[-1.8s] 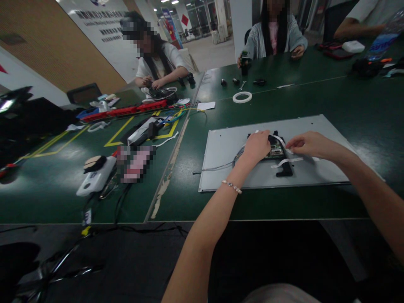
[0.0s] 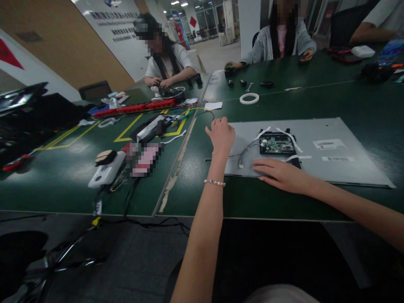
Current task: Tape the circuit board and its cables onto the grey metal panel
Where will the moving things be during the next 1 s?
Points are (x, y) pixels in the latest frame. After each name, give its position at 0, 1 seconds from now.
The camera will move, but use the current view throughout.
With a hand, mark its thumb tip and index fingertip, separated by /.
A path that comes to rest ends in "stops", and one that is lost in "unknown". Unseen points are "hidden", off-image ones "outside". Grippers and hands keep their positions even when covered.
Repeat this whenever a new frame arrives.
grey metal panel: (303, 151) (359, 128)
left hand: (226, 127)/(229, 123) (236, 133)/(236, 129)
right hand: (263, 179)/(253, 172) (312, 127)/(314, 122)

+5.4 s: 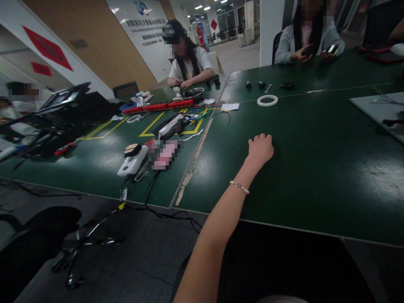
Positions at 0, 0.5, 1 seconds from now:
left hand: (272, 144)/(271, 140) (271, 144)/(270, 140) (278, 125)/(277, 124)

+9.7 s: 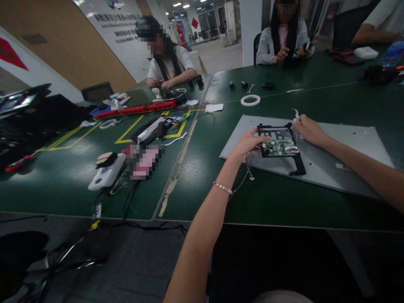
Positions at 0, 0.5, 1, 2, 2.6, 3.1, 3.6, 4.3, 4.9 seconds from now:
grey metal panel: (314, 148) (292, 154) stops
white tape strip: hidden hidden (367, 119) (332, 116) (330, 116) (332, 115) (332, 114) (313, 122) (292, 131)
white tape strip: hidden hidden (395, 109) (350, 106) (349, 106) (353, 106) (354, 106) (326, 123) (298, 140)
left hand: (271, 139)/(269, 132) (266, 141)/(264, 138) (267, 142)/(261, 140) (265, 150)/(257, 133) (264, 166)/(261, 140) (265, 166)/(260, 141) (262, 165)/(257, 139) (265, 139)/(262, 126) (292, 137)/(288, 135)

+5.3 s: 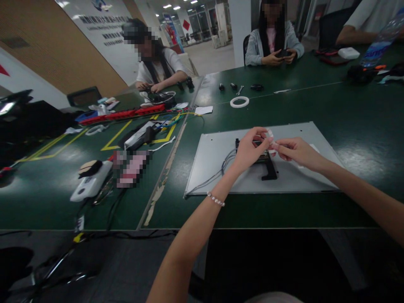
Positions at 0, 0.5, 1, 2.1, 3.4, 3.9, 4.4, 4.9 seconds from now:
white tape strip: (270, 136) (268, 148) (274, 150) (272, 165) (273, 165) (271, 165) stops
white tape strip: (276, 147) (275, 156) (283, 153) (287, 158) (286, 157) (280, 155) (274, 152) (271, 148)
left hand: (271, 140)/(269, 135) (266, 140)/(266, 141) (267, 147)/(269, 147) (265, 168)/(264, 171) (267, 168)/(263, 173) (259, 174)/(253, 180) (274, 154)/(270, 160) (265, 151)/(267, 153)
right hand: (273, 148)/(272, 155) (274, 148)/(270, 154) (281, 147)/(282, 146) (277, 165)/(278, 163) (278, 163)/(279, 163) (286, 164)/(290, 165) (276, 150)/(276, 148) (275, 149)/(273, 146)

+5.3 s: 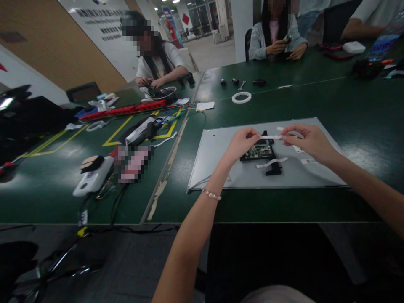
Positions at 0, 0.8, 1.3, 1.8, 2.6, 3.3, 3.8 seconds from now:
white tape strip: (271, 137) (266, 131) (270, 135) (266, 132) (264, 132) (269, 138) (268, 139)
left hand: (259, 135)/(259, 139) (255, 133)/(259, 125) (263, 139)/(264, 131) (259, 136)/(259, 128) (255, 135)/(259, 126) (260, 140)/(264, 135) (260, 140)/(265, 135)
right hand: (283, 139)/(281, 135) (274, 135)/(273, 133) (273, 136)/(274, 131) (273, 135)/(272, 129) (267, 140)/(267, 135) (278, 141)/(272, 137) (274, 144)/(269, 143)

